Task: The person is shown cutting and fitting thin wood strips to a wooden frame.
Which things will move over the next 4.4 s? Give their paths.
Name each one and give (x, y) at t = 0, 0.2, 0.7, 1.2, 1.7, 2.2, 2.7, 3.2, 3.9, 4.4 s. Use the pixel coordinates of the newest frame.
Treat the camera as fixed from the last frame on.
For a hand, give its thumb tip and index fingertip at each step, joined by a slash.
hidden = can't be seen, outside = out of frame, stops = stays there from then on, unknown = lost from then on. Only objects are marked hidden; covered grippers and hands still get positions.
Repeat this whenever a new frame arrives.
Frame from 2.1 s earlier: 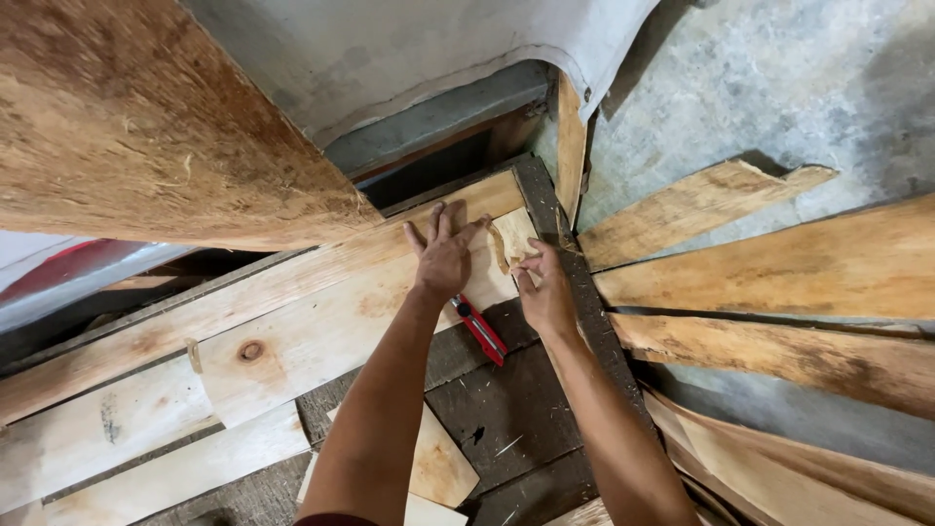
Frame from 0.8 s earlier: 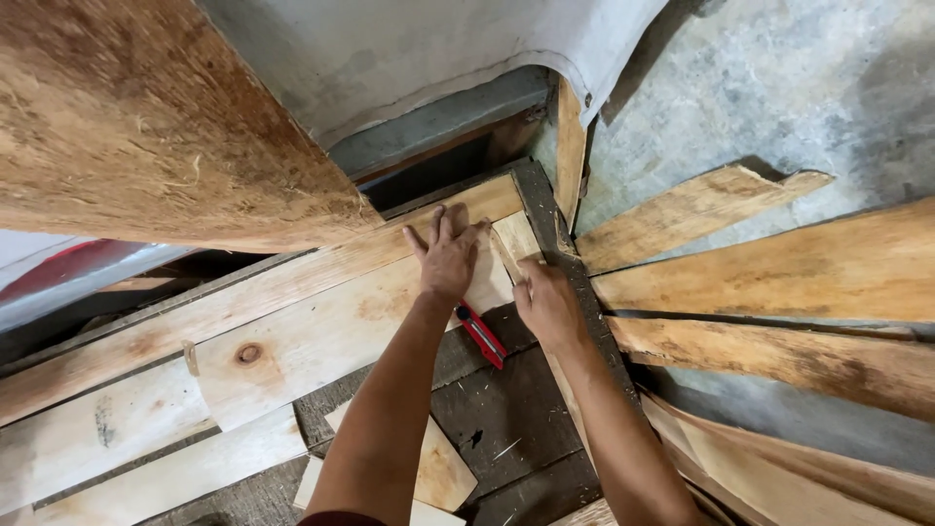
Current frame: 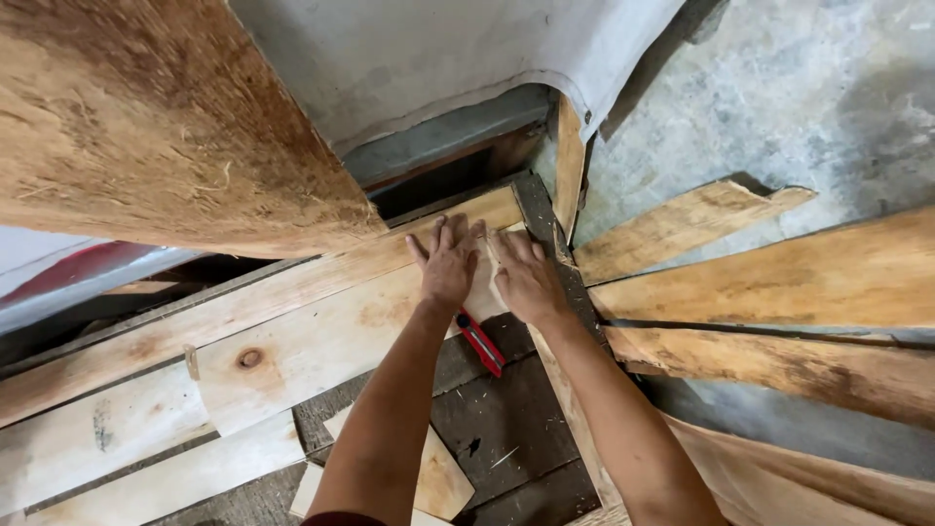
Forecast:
strip of brown paper tape: (494, 253) (492, 256) (488, 252) (497, 255) (499, 255) (500, 256) (508, 272) (510, 276) (515, 281) (517, 309)
left hand: (475, 256)/(482, 221) (473, 256)/(476, 219) (474, 259)/(473, 221) (470, 258)/(471, 220) (471, 259)/(470, 214) (467, 251)/(468, 223) (508, 273)/(523, 298) (504, 274)/(528, 285) (536, 286)/(534, 286) (523, 313)/(522, 313)
right hand: (501, 272)/(499, 231) (492, 270)/(494, 230) (484, 263)/(487, 219) (513, 262)/(503, 249) (504, 248)/(512, 245) (503, 256)/(513, 243) (500, 259)/(511, 232) (499, 259)/(516, 235) (501, 259)/(519, 237) (497, 256)/(512, 243)

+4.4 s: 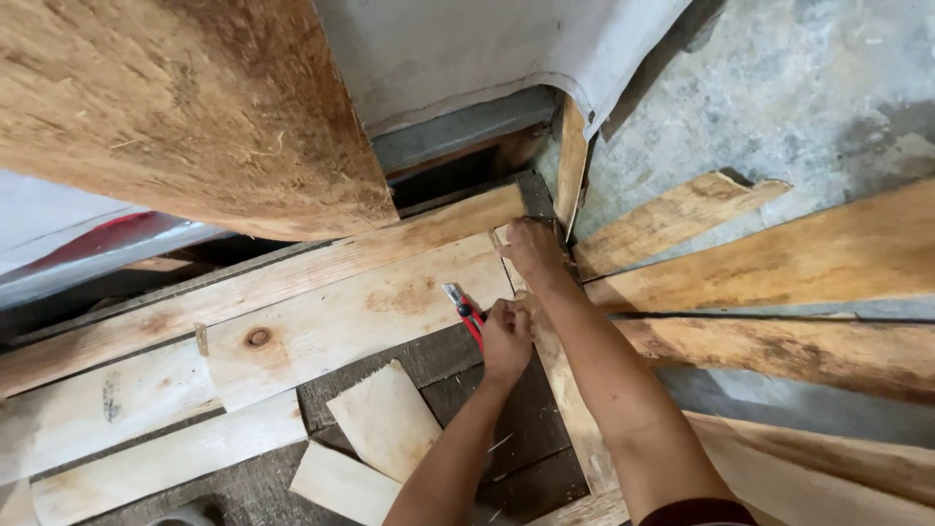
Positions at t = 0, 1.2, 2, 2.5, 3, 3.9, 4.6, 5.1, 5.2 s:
red utility knife: (470, 317) (460, 342) (385, 442) (425, 417) stops
clear plastic cup: (178, 519) (178, 519) (178, 519) (178, 519) (220, 516) (476, 357) (478, 348) stops
strip of brown paper tape: (517, 305) (435, 400) (339, 474) outside outside (471, 407) (475, 393) (472, 364) (470, 366)
left hand: (523, 310)/(521, 310) (426, 402)/(429, 403) (326, 477)/(331, 473) outside outside (462, 409)/(465, 410) (475, 394)/(473, 396) (471, 371)/(460, 359) (476, 374)/(458, 355)
right hand: (498, 254)/(513, 241) (467, 344)/(472, 308) (383, 462)/(381, 429) outside (244, 522)/(239, 499) (499, 374)/(498, 349) (483, 398)/(486, 377) (484, 380)/(474, 359) (475, 374)/(473, 363)

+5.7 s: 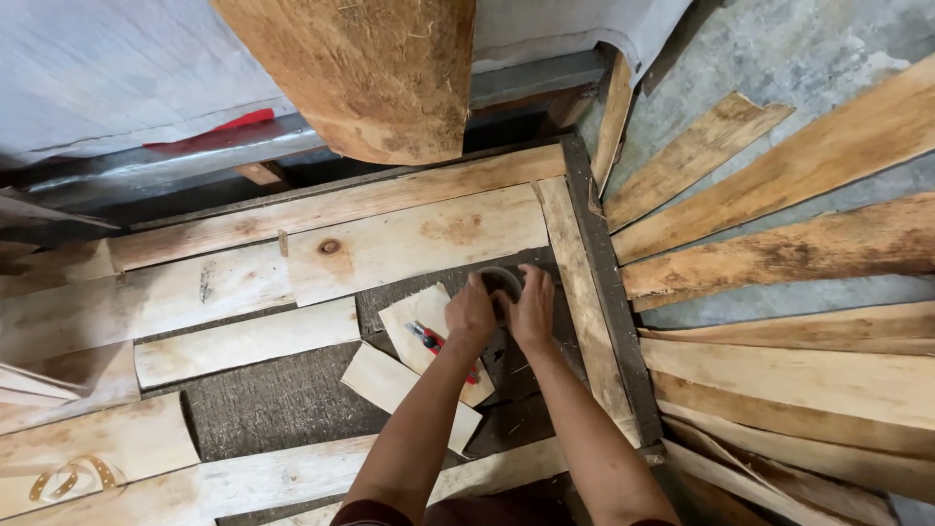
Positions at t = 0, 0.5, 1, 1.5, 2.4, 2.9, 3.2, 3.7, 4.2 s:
strip of brown paper tape: (497, 298) (492, 304) (487, 309) (508, 267) (539, 229) (548, 218) (548, 210) (548, 175) (541, 174)
left hand: (488, 298)/(475, 287) (487, 293)/(478, 282) (481, 320)/(478, 305) (500, 270)/(493, 274) (524, 241)/(516, 244) (526, 201)/(532, 167) (527, 202)/(531, 173) (525, 203)/(535, 173) (530, 199)/(539, 172)
right hand: (499, 293)/(523, 266) (503, 291)/(516, 281) (490, 284)/(517, 277) (521, 271)/(522, 253) (564, 217)/(566, 216) (558, 210)/(561, 208) (558, 201)/(561, 200) (558, 173)/(557, 172) (552, 165)/(554, 165)

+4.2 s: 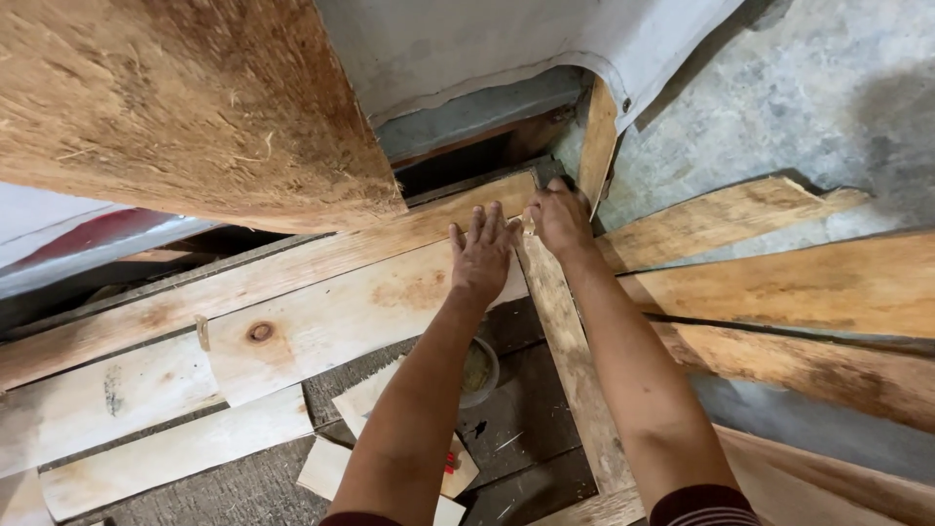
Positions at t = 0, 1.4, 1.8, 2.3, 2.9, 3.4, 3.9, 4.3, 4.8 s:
left hand: (508, 251)/(515, 217) (504, 252)/(513, 217) (504, 251)/(516, 217) (508, 253)/(516, 218) (508, 249)/(513, 219) (506, 249)/(506, 212) (511, 241)/(498, 220) (522, 234)/(531, 248) (534, 246)/(525, 263)
right hand: (529, 210)/(532, 209) (549, 223)/(537, 201) (548, 231)/(528, 199) (548, 236)/(528, 202) (541, 219)/(546, 205) (526, 220)/(545, 198) (531, 226)/(543, 192) (522, 224)/(539, 194) (520, 227)/(539, 199)

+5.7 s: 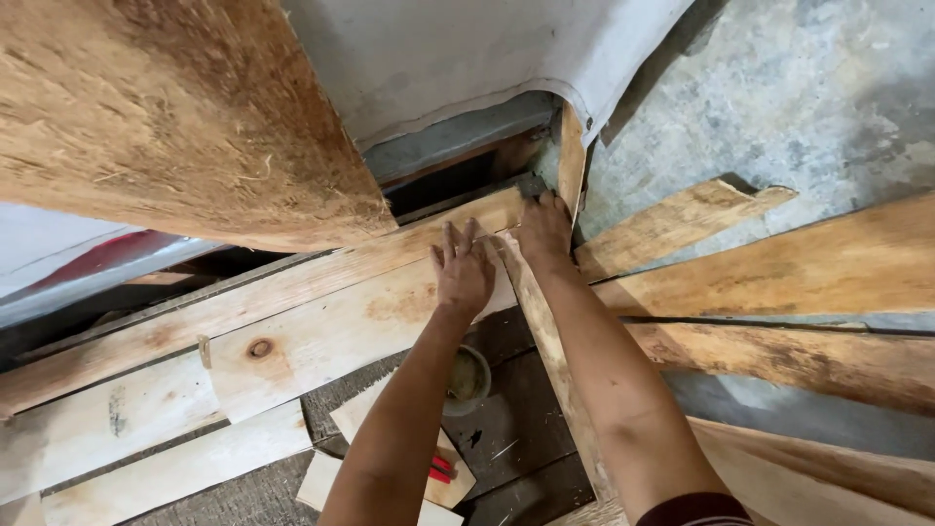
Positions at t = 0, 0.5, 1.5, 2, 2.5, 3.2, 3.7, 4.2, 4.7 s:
strip of brown paper tape: hidden hidden hidden hidden hidden (481, 258) (462, 258) (433, 295) (451, 347)
left hand: (490, 263)/(478, 243) (487, 264)/(476, 252) (484, 264)/(478, 259) (486, 262)/(481, 265) (487, 263)/(481, 267) (483, 263)/(481, 260) (462, 261)/(457, 241) (437, 301)/(434, 304) (447, 359)/(440, 360)
right hand: (511, 235)/(528, 210) (521, 244)/(524, 217) (517, 259)/(513, 214) (526, 268)/(512, 223) (528, 263)/(522, 218) (519, 267)/(509, 242) (516, 274)/(513, 245) (516, 283)/(513, 256) (454, 358)/(451, 336)

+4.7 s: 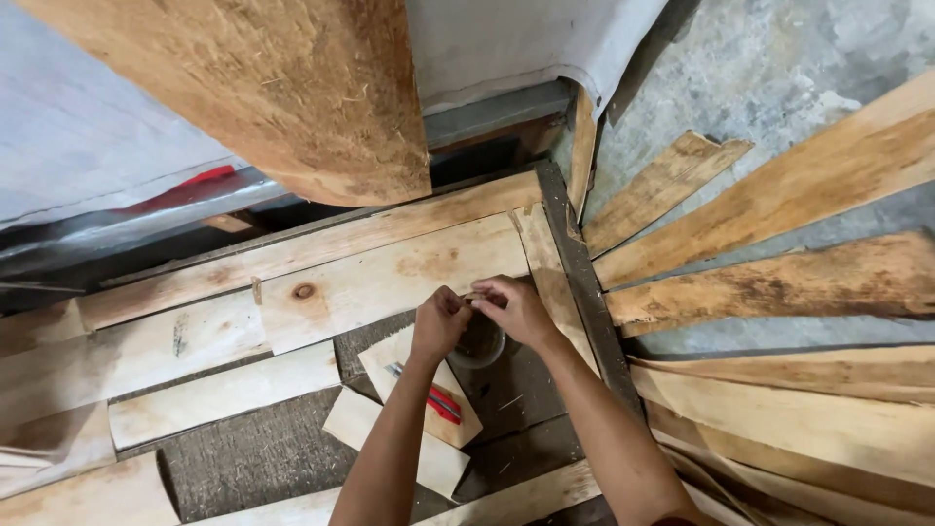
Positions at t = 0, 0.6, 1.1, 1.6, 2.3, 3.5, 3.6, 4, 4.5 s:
strip of brown paper tape: (472, 297) (476, 330) hidden hidden hidden (541, 235) (538, 227) (529, 212) (522, 207)
left hand: (467, 307)/(461, 309) (476, 334)/(465, 344) (467, 342)/(458, 335) (467, 344)/(459, 338) (462, 343)/(455, 336) (484, 250)/(480, 219) (494, 244)/(494, 211) (501, 231)/(497, 198) (498, 233)/(506, 196)
right hand: (475, 304)/(473, 286) (484, 329)/(492, 317) (478, 336)/(487, 314) (478, 338)/(490, 317) (477, 349)/(484, 316) (540, 247)/(538, 245) (539, 240)/(537, 240) (539, 216)/(535, 217) (524, 210)/(522, 211)

